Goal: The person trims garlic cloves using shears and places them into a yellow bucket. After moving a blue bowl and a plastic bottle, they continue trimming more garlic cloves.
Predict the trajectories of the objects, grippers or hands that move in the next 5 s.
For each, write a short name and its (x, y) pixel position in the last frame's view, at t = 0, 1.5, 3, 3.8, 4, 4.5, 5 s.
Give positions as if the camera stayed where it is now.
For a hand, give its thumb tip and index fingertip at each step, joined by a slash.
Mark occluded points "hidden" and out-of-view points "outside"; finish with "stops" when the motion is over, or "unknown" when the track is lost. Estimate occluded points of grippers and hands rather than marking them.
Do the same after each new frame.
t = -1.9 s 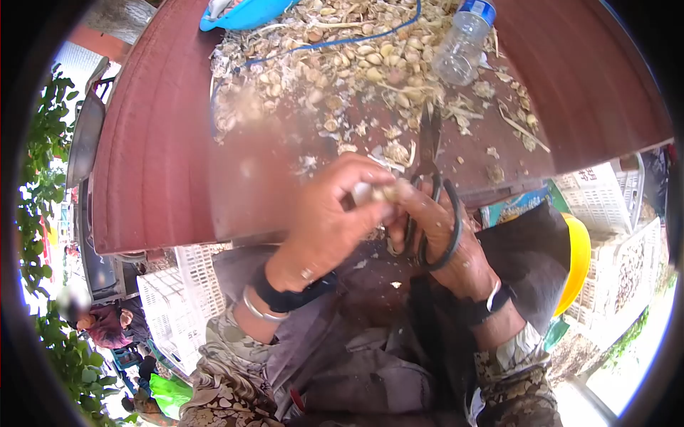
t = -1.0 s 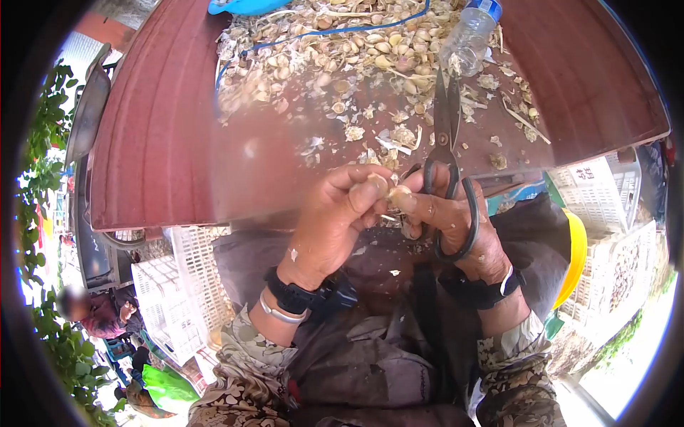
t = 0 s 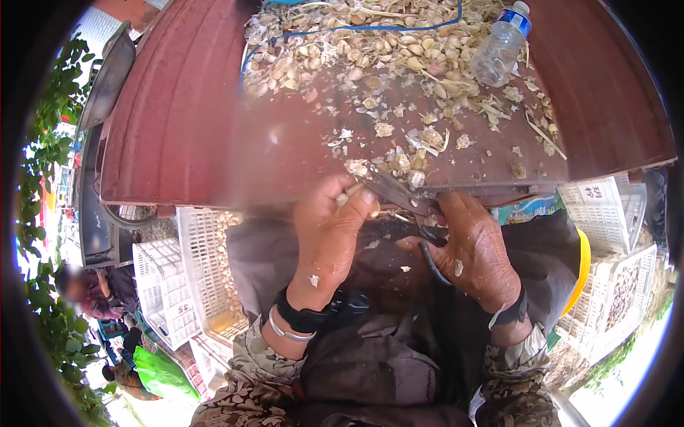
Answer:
black metal shears: (419, 207) (378, 248) (384, 270) (517, 195) (537, 197) (540, 192) (474, 209)
garlic clove with loose skin: (357, 168) (307, 214) (312, 240) hidden hidden hidden hidden
small garlic clove: hidden hidden hidden hidden hidden (450, 102) (450, 161)
left hand: (372, 189)/(369, 183) (295, 220)/(295, 205) (319, 242)/(313, 222) (433, 177)/(441, 149) (437, 219)/(448, 206) (446, 102)/(446, 94) (437, 166)/(444, 150)
right hand: (409, 246)/(441, 208) (361, 286)/(407, 252) (366, 305)/(395, 273) (523, 205)/(475, 221) (539, 212)/(494, 226) (535, 207)/(506, 222) (446, 240)/(488, 220)

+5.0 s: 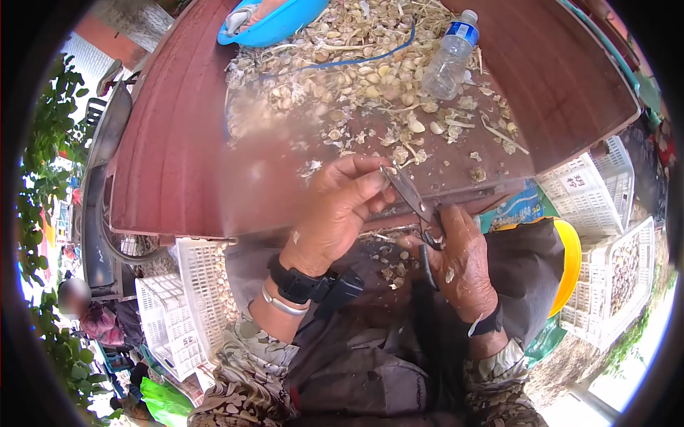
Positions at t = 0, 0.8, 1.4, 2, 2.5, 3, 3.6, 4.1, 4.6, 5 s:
black metal shears: (424, 213) (500, 179) (483, 192) (441, 225) (585, 293) (476, 166) (400, 198) (413, 198) (434, 174) (431, 169)
pale garlic clove: hidden hidden (443, 193) (377, 231) hidden hidden hidden hidden hidden hidden
left hand: (375, 180)/(382, 166) (406, 112)/(406, 116) (445, 197)/(439, 187) (365, 226)/(382, 212) (204, 277)/(203, 266) (310, 124)/(317, 110) (323, 154)/(333, 142) (307, 153)/(316, 142) (331, 102)/(331, 96) (364, 164)/(372, 154)
right hand: (401, 244)/(441, 221) (508, 184)/(467, 216) (451, 198)/(457, 200) (415, 233)/(439, 213) (550, 297)/(554, 293) (433, 193)/(441, 190) (386, 222)/(414, 192) (394, 216)/(415, 228) (410, 192)/(423, 209) (413, 182)/(413, 207)

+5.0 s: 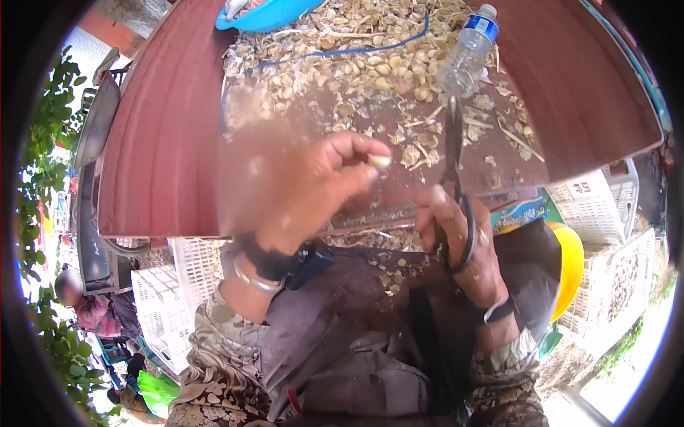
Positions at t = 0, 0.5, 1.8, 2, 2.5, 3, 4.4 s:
black metal shears: (452, 179) (438, 185) (370, 267) (370, 271) (418, 231) (426, 209) (439, 206)
pale garlic clove: (378, 161) (393, 213) (298, 250) (299, 251) hidden hidden hidden
left hand: (377, 169)/(385, 157) (388, 218)/(401, 198) (299, 258)/(296, 244) (302, 261)/(300, 249) (191, 292)/(187, 278) (325, 167)/(328, 154) (298, 105)/(305, 101)
right hand: (432, 195)/(428, 219) (410, 226)/(407, 236) (358, 303)/(395, 268) (360, 304)/(394, 275) (395, 250)/(410, 251) (404, 232)/(412, 236) (415, 220)/(425, 229)

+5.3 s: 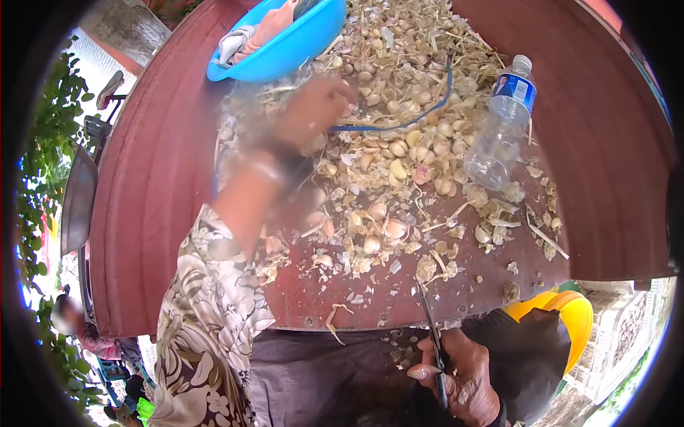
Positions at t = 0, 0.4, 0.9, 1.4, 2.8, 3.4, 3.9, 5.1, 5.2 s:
black metal shears: (435, 339) (439, 339) (422, 354) (416, 379) (395, 393) (356, 420) outside (358, 398) (360, 414)
large yellowish garlic clove: hidden (321, 174) (360, 326) (347, 345) hidden hidden hidden hidden hidden
tan garlic clove: hidden hidden hidden hidden (290, 340) (278, 400) hidden hidden hidden
garlic piece with dry stem: hidden hidden hidden hidden hidden (228, 328) (228, 328) (330, 406) (328, 417)
left hand: (345, 103)/(347, 94) (327, 190)/(320, 161) (365, 342)/(364, 317) (357, 359)/(355, 337) (298, 353)/(299, 335) (294, 417)/(295, 405) (188, 374)/(187, 360) (308, 408)/(315, 398) (306, 416)/(315, 407)
right hand: (405, 370)/(425, 349) (409, 366)/(437, 356) (395, 384)/(437, 361) (390, 411)/(422, 381) (382, 411)/(412, 390) outside outside (329, 407)/(334, 393) (329, 416)/(335, 413)

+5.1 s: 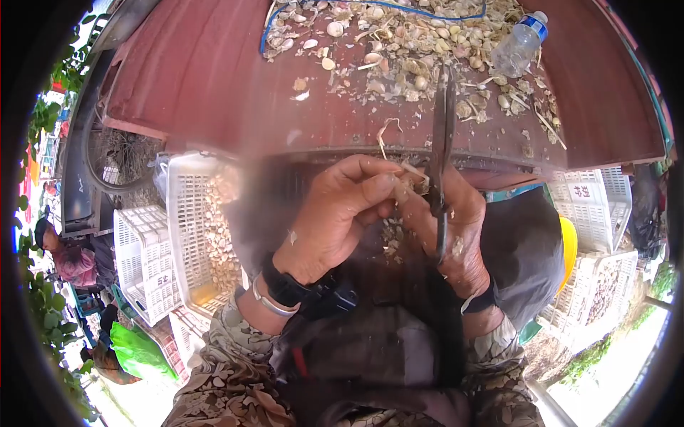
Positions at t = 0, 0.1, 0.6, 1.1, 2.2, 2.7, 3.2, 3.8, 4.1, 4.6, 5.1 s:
black metal shears: (438, 171) (446, 181) (470, 199) (396, 256) (460, 156) (448, 157) (622, 277) (584, 181) (509, 190) (444, 195) (436, 66)
garlic piece with dry stem: (410, 179) (410, 190) (368, 220) (350, 268) hidden hidden hidden hidden hidden hidden hidden
pale garlic clove: hidden hidden hidden hidden hidden hidden hidden hidden (386, 48) (403, 122) hidden
left hand: (387, 179)/(394, 169) (381, 195)/(391, 183) (359, 217)/(374, 204) (352, 267)/(358, 257) (326, 70)/(321, 68) (392, 143)/(402, 128) (332, 62)/(340, 49) (367, 47)/(366, 48) (393, 53)/(395, 52) (396, 130)/(407, 115) (218, 176)/(215, 155)
right hand: (402, 190)/(406, 175) (408, 195)/(408, 201) (435, 213)/(446, 195) (353, 285)/(374, 268) (441, 160)/(443, 164) (424, 163)/(426, 167) (608, 262)/(603, 265) (552, 170)/(550, 168) (492, 180)/(497, 176) (425, 224)/(464, 215) (453, 81)/(469, 71)

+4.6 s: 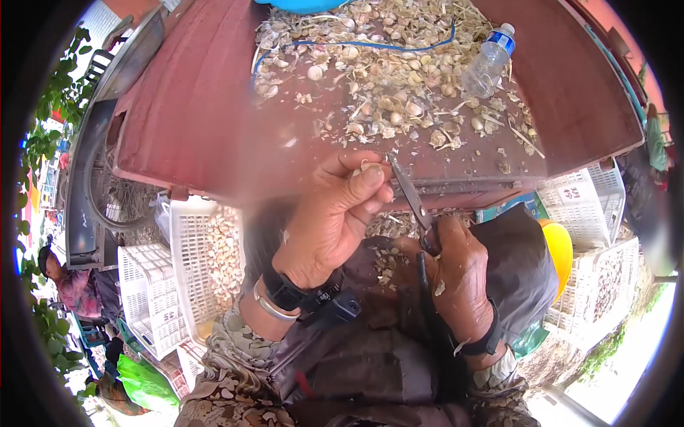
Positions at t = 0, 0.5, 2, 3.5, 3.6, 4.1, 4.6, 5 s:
black metal shears: (423, 222) (408, 100) (450, 120) stops
left hand: (363, 175)/(371, 161) (219, 219)/(215, 200) (326, 229)/(334, 222) (484, 256)/(482, 265) (492, 258)/(489, 267) (497, 259)/(491, 269) (498, 263)/(493, 270) (498, 262)/(498, 265)
right hand: (402, 252)/(438, 240) (421, 116)/(435, 103) (480, 262)/(478, 263) (495, 304)/(497, 278) (491, 299)/(484, 287) (477, 277)/(470, 272) (484, 280)/(481, 270) (476, 274)/(474, 270)

